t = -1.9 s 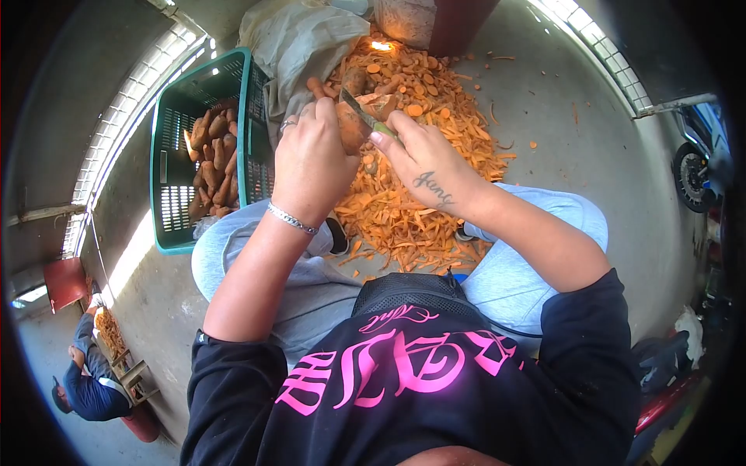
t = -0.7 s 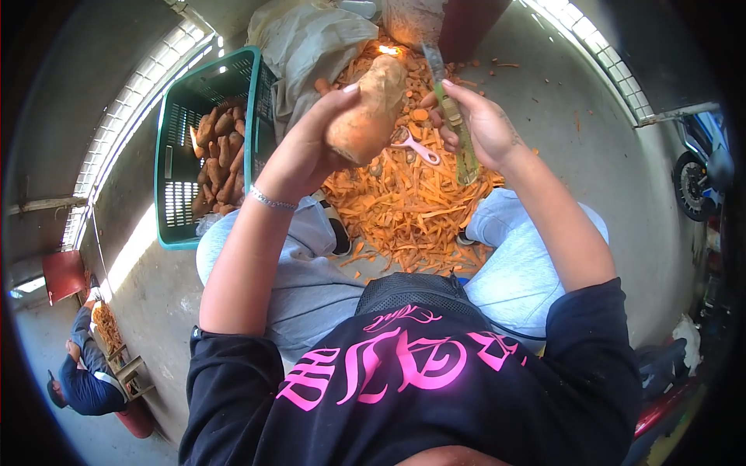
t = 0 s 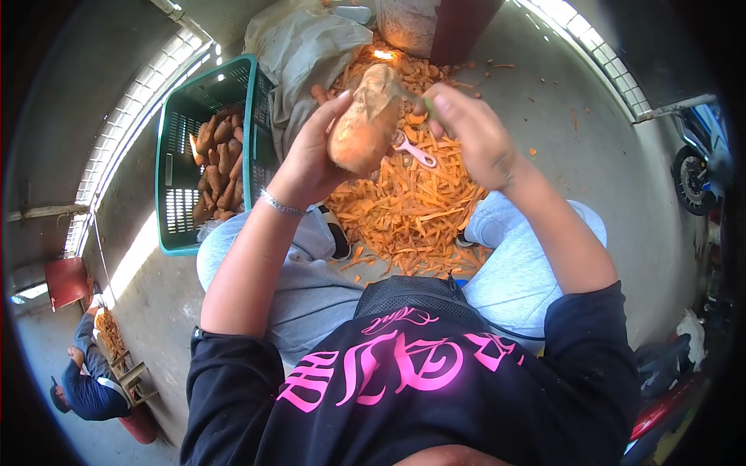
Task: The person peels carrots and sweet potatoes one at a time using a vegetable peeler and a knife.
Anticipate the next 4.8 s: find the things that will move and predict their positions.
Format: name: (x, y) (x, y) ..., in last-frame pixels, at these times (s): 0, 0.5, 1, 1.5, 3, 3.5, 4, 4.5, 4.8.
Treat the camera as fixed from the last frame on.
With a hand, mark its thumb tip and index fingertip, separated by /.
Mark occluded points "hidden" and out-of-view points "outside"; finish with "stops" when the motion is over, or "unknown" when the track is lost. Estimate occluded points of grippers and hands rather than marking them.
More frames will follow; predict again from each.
large thick carrot: (366, 120) (368, 115) (379, 128) (380, 130) (375, 122) (375, 126) (371, 123) (374, 127) (382, 139)
green-handled knife: (427, 105) (402, 128) (420, 85) (424, 98) (406, 138) (405, 123) (418, 121) (409, 129) (435, 86)
left hand: (344, 94)/(383, 105) (342, 94)/(380, 105) (355, 99)/(392, 108) (352, 104)/(396, 116) (343, 103)/(387, 107) (345, 104)/(382, 105) (339, 101)/(381, 108) (345, 105)/(387, 110) (356, 112)/(393, 113)
right hand: (435, 101)/(425, 123) (403, 139)/(420, 134) (418, 94)/(436, 103) (422, 111)/(439, 113) (409, 148)/(423, 139) (403, 133)/(427, 129) (420, 130)/(427, 132) (408, 140)/(424, 129) (433, 89)/(451, 90)

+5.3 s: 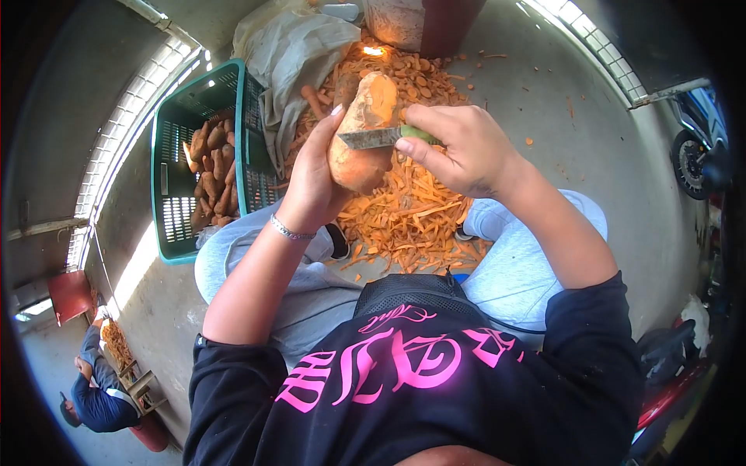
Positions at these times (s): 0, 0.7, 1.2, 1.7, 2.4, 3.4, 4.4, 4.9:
large thick carrot: (365, 132) (372, 140) (351, 122) (365, 114) (379, 142) (369, 133) (365, 135) (338, 112)
green-handled knife: (401, 135) (446, 77) (454, 97) (422, 119) (409, 122) (400, 143) (397, 143) (404, 132)
left hand: (331, 106)/(376, 109) (341, 120)/(383, 113) (319, 104)/(357, 101) (356, 116)/(357, 100) (393, 174)/(381, 126) (377, 157)/(356, 114) (378, 157)/(354, 132) (369, 136)/(342, 98)
right hand: (401, 147)/(412, 129) (442, 76)/(447, 95) (446, 77)/(452, 108) (393, 130)/(388, 120) (416, 128)/(429, 130) (400, 155)/(426, 150) (399, 135)/(414, 143) (415, 103)/(417, 120)

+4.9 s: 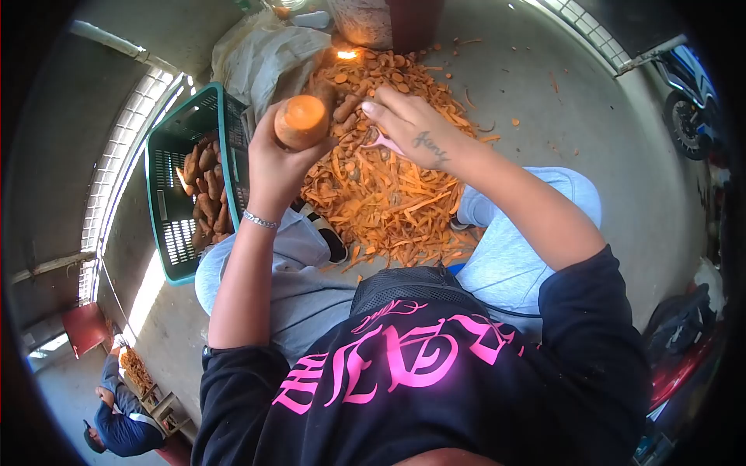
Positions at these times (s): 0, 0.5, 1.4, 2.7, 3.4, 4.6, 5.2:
large thick carrot: (301, 122) (333, 139) (333, 139) (328, 136) (272, 116) (307, 136) (315, 163)
green-handled knife: (366, 132) (370, 118) (366, 140) (355, 134) (360, 193) stops
pink Y-shaped vegetable peeler: (386, 142) hidden hidden hidden (377, 141) (338, 140) (395, 81)
left hand: (333, 140)/(304, 108) (350, 157)/(336, 119) (345, 159)/(329, 119) (339, 159)/(323, 121) (290, 134)/(262, 116) (283, 104)/(327, 109) (294, 124)/(339, 133)
right hand: (370, 101)/(378, 117) (347, 149)/(370, 129) (348, 169)/(372, 137) (333, 165)/(369, 138) (382, 168)/(386, 148) (319, 147)/(353, 129) (374, 80)/(411, 76)

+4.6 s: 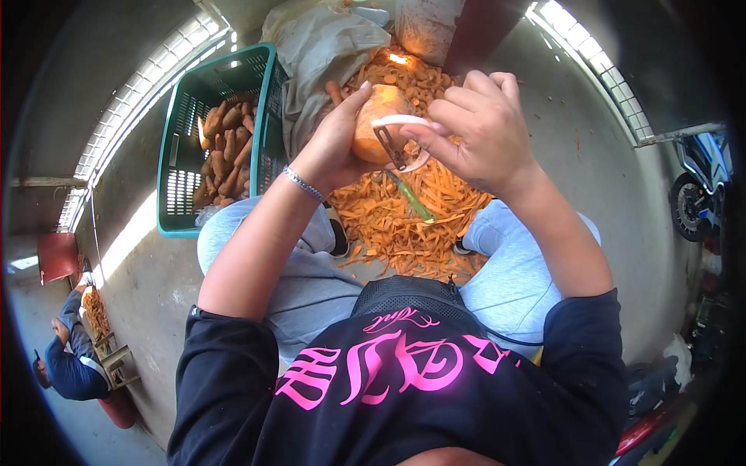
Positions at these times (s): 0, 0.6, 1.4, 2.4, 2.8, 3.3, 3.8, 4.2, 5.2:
large thick carrot: (380, 121) (389, 149) (400, 144) (394, 166) (391, 151) (400, 154) (394, 160) (395, 160) (399, 156)
pink Y-shaped vegetable peeler: (414, 135) (467, 99) (428, 172) (503, 84) (432, 162) (419, 172) (487, 90) (424, 164) (486, 112)
left hand: (368, 82)/(407, 103) (383, 104)/(419, 128) (392, 101)/(430, 127) (383, 109)/(418, 136) (386, 117)/(418, 130) (396, 122)/(425, 141) (381, 104)/(427, 130) (390, 123)/(416, 140) (390, 107)/(427, 130)
right hand: (410, 134)/(441, 130) (457, 92)/(486, 101) (417, 176)/(446, 153) (501, 72)/(521, 89) (426, 163)/(455, 151) (416, 176)/(443, 162) (481, 85)/(503, 99) (421, 165)/(446, 155) (480, 108)/(500, 114)

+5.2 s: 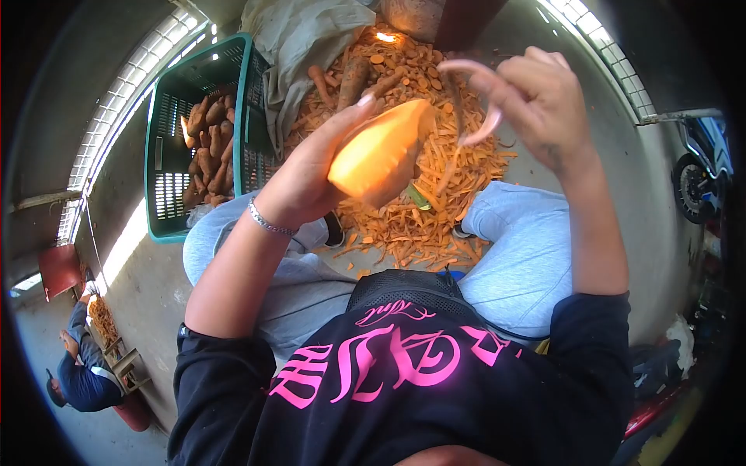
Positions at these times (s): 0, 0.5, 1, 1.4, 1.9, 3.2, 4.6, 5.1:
large thick carrot: (380, 151) (389, 156) (396, 171) (384, 167) (388, 154) (397, 160) (396, 167) (383, 152)
pink Y-shaped vegetable peeler: (480, 96) (409, 175) (428, 175) (498, 72) (418, 171) (416, 183) (423, 177) (433, 157)
left hand: (364, 95)/(411, 118) (382, 116)/(414, 142) (391, 130)/(425, 155) (359, 113)/(404, 142) (378, 111)/(413, 130) (385, 118)/(421, 138) (390, 124)/(417, 123) (368, 109)/(403, 127)
right hand: (472, 91)/(497, 96) (403, 176)/(438, 157) (417, 173)/(459, 160) (489, 65)/(515, 78) (407, 170)/(444, 152) (410, 184)/(449, 163) (412, 177)/(449, 160) (421, 159)/(461, 143)

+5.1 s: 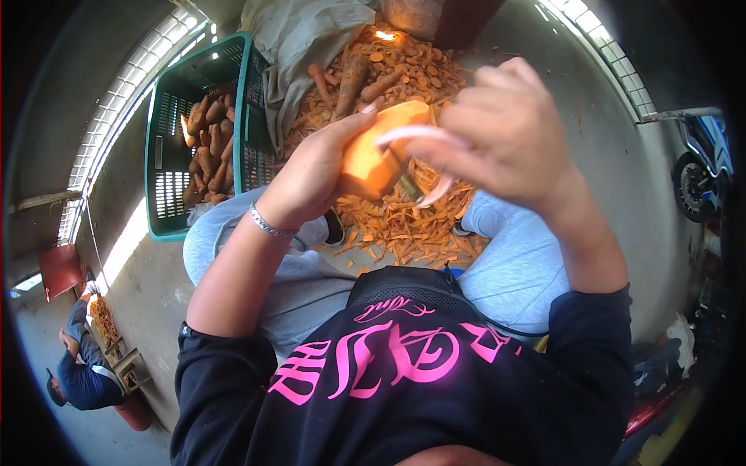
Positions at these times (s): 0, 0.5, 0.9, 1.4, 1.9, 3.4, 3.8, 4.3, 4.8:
large thick carrot: (381, 149) (392, 163) (387, 160) (390, 158) (370, 159) (373, 138) (382, 148) (377, 149) (388, 162)
pink Y-shaped vegetable peeler: (430, 154) (417, 174) (467, 112) (416, 174) (496, 56) (457, 101) (402, 168) (493, 69) (402, 178)
left hand: (366, 107)/(401, 124) (383, 125)/(411, 127) (374, 117)/(405, 124) (376, 115)/(407, 119) (344, 102)/(399, 120) (359, 91)/(396, 103) (376, 106)/(413, 123) (346, 109)/(401, 128) (380, 112)/(420, 138)
right hand: (418, 156)/(458, 140) (407, 176)/(446, 158) (457, 110)/(493, 106) (406, 180)/(437, 155) (494, 46)/(517, 67) (446, 98)/(474, 102) (397, 169)/(428, 147) (478, 58)/(510, 80) (394, 181)/(431, 160)

